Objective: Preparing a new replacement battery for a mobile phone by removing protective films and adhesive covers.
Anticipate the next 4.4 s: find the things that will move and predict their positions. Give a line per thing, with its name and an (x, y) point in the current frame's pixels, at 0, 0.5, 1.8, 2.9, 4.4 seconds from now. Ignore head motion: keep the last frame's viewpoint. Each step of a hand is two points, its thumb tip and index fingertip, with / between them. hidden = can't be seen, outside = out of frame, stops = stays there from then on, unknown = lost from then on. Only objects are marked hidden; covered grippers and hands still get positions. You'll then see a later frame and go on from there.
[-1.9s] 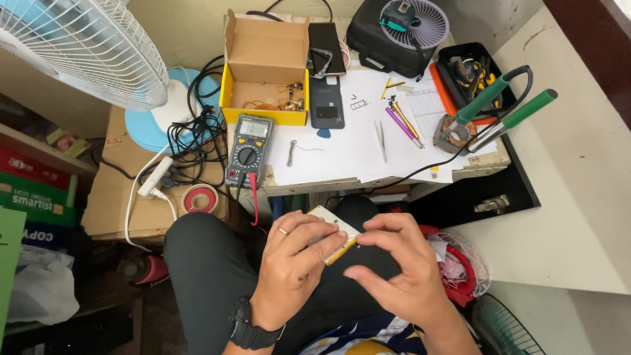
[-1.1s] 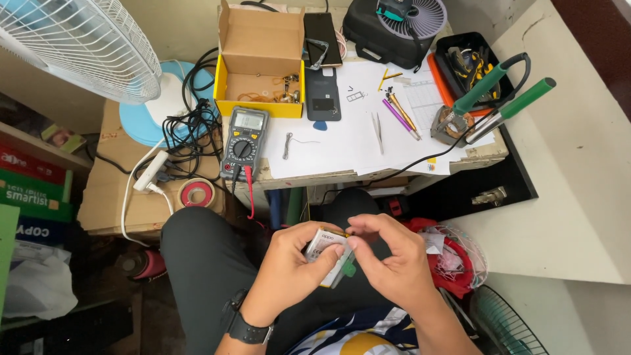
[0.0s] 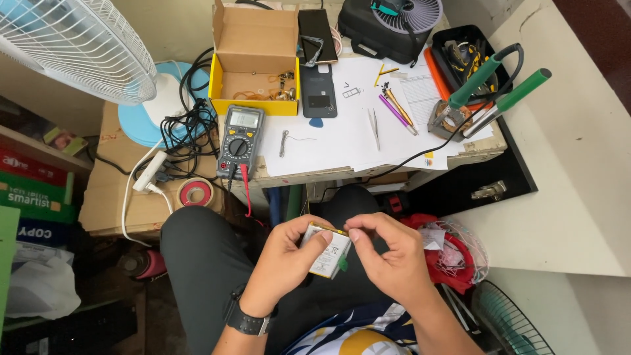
silver phone battery with yellow edge: (325, 250) (329, 250) (332, 257) (329, 258) (337, 244)
left hand: (330, 232)/(338, 237) (336, 231)/(341, 236) (336, 250)/(322, 264) (336, 238)/(333, 253) (343, 240)/(349, 231)
right hand: (353, 232)/(348, 227) (346, 233)/(342, 226) (352, 253)/(343, 235) (349, 242)/(344, 235) (348, 239)/(349, 236)

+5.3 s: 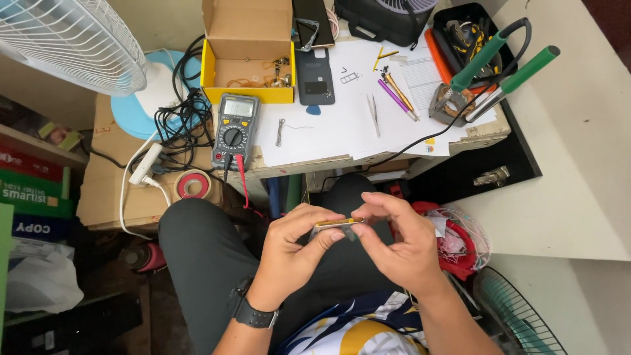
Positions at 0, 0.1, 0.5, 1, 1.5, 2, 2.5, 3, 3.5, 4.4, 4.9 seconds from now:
silver phone battery with yellow edge: (336, 227) (336, 228) (338, 235) (337, 236) (340, 217) (334, 210) (336, 212) (342, 218) (344, 221) (320, 217) (307, 214)
metal tweezers: (374, 115) (374, 115) (374, 115) (374, 115) (374, 115) (374, 115) (374, 115) (374, 115) (374, 115) (373, 99) (383, 136)
left hand: (341, 233)/(344, 221) (341, 232)/(345, 223) (354, 243)/(363, 210) (351, 240)/(366, 229) (343, 243)/(345, 189) (341, 232)/(325, 180) (338, 230)/(333, 184) (340, 234)/(344, 190) (354, 242)/(346, 191) (337, 229)/(312, 185) (326, 228)/(296, 183)
right hand: (357, 228)/(365, 196) (356, 228)/(364, 199) (358, 227)/(364, 201) (360, 224)/(362, 201) (369, 210)/(372, 186) (357, 225)/(361, 204) (364, 219)/(361, 210) (365, 213)/(360, 208) (365, 216)/(361, 210) (369, 122)/(368, 107) (389, 152)/(374, 147)

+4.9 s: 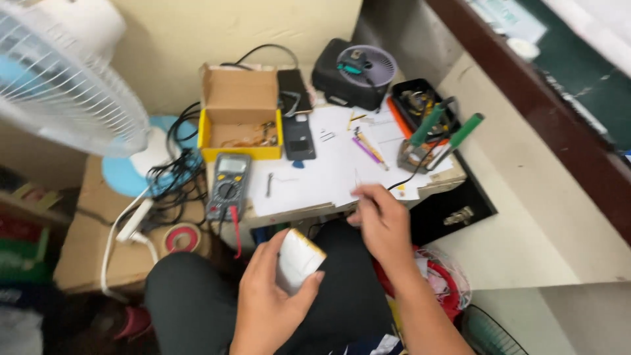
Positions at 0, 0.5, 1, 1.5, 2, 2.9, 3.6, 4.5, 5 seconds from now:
silver phone battery with yellow edge: (298, 260) (302, 271) (302, 276) (302, 280) (303, 279) (307, 279) (308, 280) (307, 280) (301, 279)
metal tweezers: (360, 187) (392, 266) (386, 266) (375, 295) (373, 298) (378, 301) (376, 305) (376, 299) (360, 319)
left hand: (316, 273)/(287, 232) (324, 289)/(300, 242) (324, 296)/(299, 246) (324, 298)/(296, 247) (326, 299)/(300, 248) (329, 298)/(304, 248) (330, 302)/(308, 250) (329, 300)/(299, 249) (322, 294)/(289, 248)
right hand: (366, 201)/(354, 197) (387, 276)/(382, 250) (369, 275)/(376, 256) (352, 290)/(360, 285) (351, 293)/(359, 289) (354, 294)/(364, 290) (351, 298)/(362, 294) (355, 291)/(367, 282) (342, 302)/(349, 297)

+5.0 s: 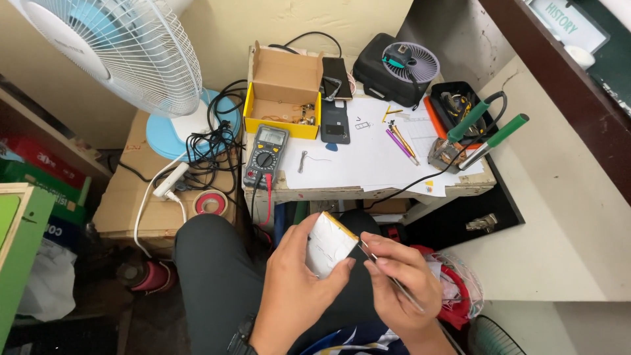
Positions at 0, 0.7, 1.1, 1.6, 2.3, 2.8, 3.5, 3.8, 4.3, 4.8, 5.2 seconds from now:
silver phone battery with yellow edge: (329, 245) (329, 244) (329, 243) (331, 243) (330, 251) (347, 275) (347, 293) (348, 294) (350, 287) stops
metal tweezers: (391, 277) (380, 279) (380, 277) (376, 272) (407, 256) (412, 249) (393, 251) (394, 250) (396, 252) stops
left hand: (348, 261)/(321, 215) (347, 260)/(317, 216) (346, 259)/(317, 215) (350, 260)/(317, 216) (321, 241)/(350, 234) (349, 259)/(368, 262) (352, 280)/(369, 291) (354, 283)/(370, 295) (348, 286)/(353, 302) (350, 287)/(349, 307) (353, 284)/(350, 302)
right hand: (370, 268)/(379, 261) (362, 263)/(365, 261) (361, 263)/(367, 261) (361, 260)/(362, 256) (383, 256)/(396, 250) (392, 257)/(399, 245) (374, 260)/(378, 251) (373, 257)/(374, 252) (375, 260)/(379, 251) (378, 257)/(380, 250) (379, 256)/(382, 249)

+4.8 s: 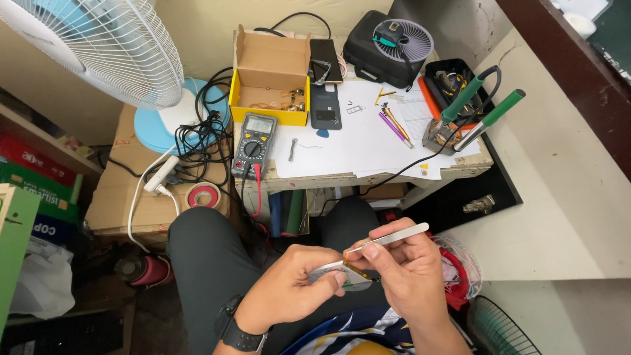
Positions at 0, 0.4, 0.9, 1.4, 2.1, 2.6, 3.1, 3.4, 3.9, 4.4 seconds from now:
silver phone battery with yellow edge: (341, 275) (341, 277) (336, 261) (344, 279) (337, 287) (338, 291) (334, 295) stops
left hand: (340, 275)/(340, 296) (344, 272)/(341, 290) (336, 246)/(355, 251) (347, 255)/(348, 262) (338, 248)/(343, 267) (347, 260)/(343, 272) (340, 268)/(339, 282) (339, 271)/(331, 288) (342, 277)/(327, 287) (342, 276)/(328, 287)
right hand: (368, 245)/(371, 237) (370, 243)/(373, 236) (375, 245)/(383, 234) (380, 236)/(378, 227) (370, 255)/(369, 248) (367, 250)/(366, 243) (374, 257)/(364, 253) (369, 258)/(360, 255) stops

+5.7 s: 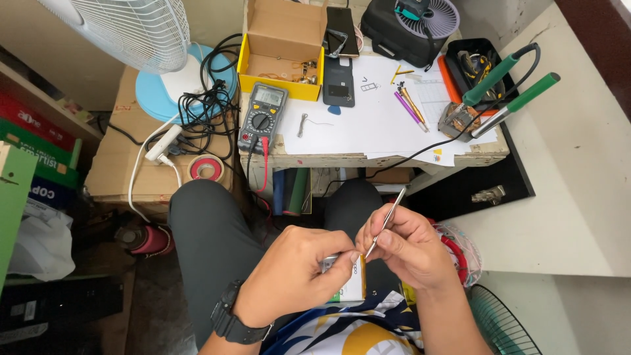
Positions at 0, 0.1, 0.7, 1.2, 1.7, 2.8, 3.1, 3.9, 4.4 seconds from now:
silver phone battery with yellow edge: (343, 279) (344, 280) (341, 276) (342, 280) (340, 269) (305, 250) (309, 251) (312, 251) (317, 251)
metal tweezers: (385, 223) (386, 223) (387, 223) (386, 227) (393, 214) (370, 248) (365, 253) (365, 252) (378, 236)
left hand: (351, 255)/(337, 270) (351, 256)/(339, 272) (349, 252)/(330, 268) (351, 257)/(336, 271) (345, 243)/(343, 258) (319, 216)/(321, 236) (323, 216)/(325, 234) (333, 215)/(336, 229) (337, 224)/(336, 244)
right hand: (380, 234)/(375, 235) (380, 236)/(376, 236) (379, 236)/(371, 233) (378, 243)/(371, 243) (387, 226)/(378, 223) (350, 243)/(354, 230) (344, 252)/(347, 237) (344, 245)/(346, 236) (359, 232)/(356, 225)

